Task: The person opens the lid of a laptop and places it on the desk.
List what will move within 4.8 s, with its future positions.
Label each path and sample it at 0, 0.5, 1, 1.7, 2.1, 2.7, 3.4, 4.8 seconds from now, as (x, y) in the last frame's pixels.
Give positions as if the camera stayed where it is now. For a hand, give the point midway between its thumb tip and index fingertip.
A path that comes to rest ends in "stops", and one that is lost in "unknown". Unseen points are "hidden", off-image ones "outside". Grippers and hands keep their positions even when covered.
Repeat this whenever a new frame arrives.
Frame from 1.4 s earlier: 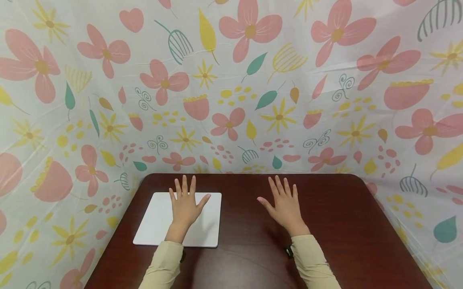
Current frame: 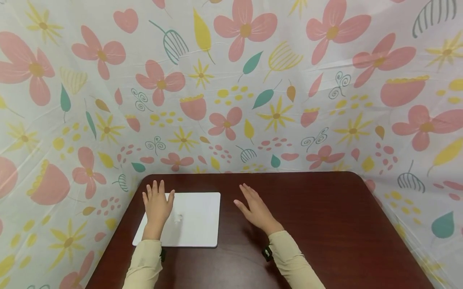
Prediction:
silver laptop: (179, 218) (179, 218) (179, 218) (179, 218) (179, 218) (182, 218) (189, 218) (213, 217)
left hand: (175, 186) (167, 193) (164, 204) (158, 209) (156, 209) (160, 209) (165, 210) (186, 210)
right hand: (245, 194) (237, 200) (231, 206) (223, 214) (223, 215) (227, 213) (235, 210) (260, 206)

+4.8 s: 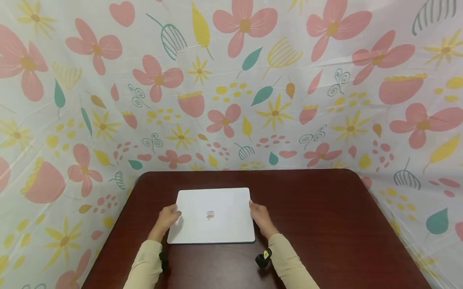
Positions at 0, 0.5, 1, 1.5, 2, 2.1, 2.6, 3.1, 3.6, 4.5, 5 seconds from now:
silver laptop: (211, 215) (220, 215) (229, 214) (236, 215) (241, 215) stops
left hand: (184, 208) (193, 208) (203, 207) (210, 208) (214, 208) (214, 208) (214, 210) (213, 212) (214, 218) (214, 226) (213, 228)
right hand: (259, 203) (268, 203) (277, 202) (284, 204) (288, 204) (288, 204) (287, 205) (284, 210) (282, 218) (286, 235) (290, 236)

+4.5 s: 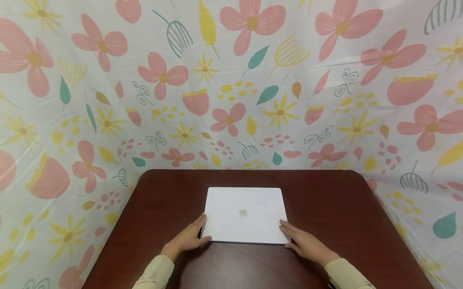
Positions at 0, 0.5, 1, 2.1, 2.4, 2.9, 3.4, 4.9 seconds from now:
silver laptop: (245, 214) (245, 215) (245, 215) (244, 213) (245, 214) (245, 214) (246, 212) (246, 202)
right hand: (290, 236) (293, 237) (292, 235) (296, 231) (298, 229) (299, 222) (298, 211) (293, 165)

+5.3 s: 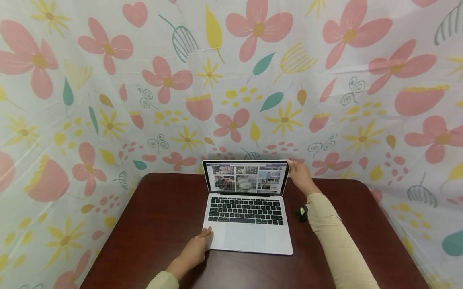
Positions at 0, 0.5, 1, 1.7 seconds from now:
right hand: (294, 163) (293, 167) (292, 184) (291, 184)

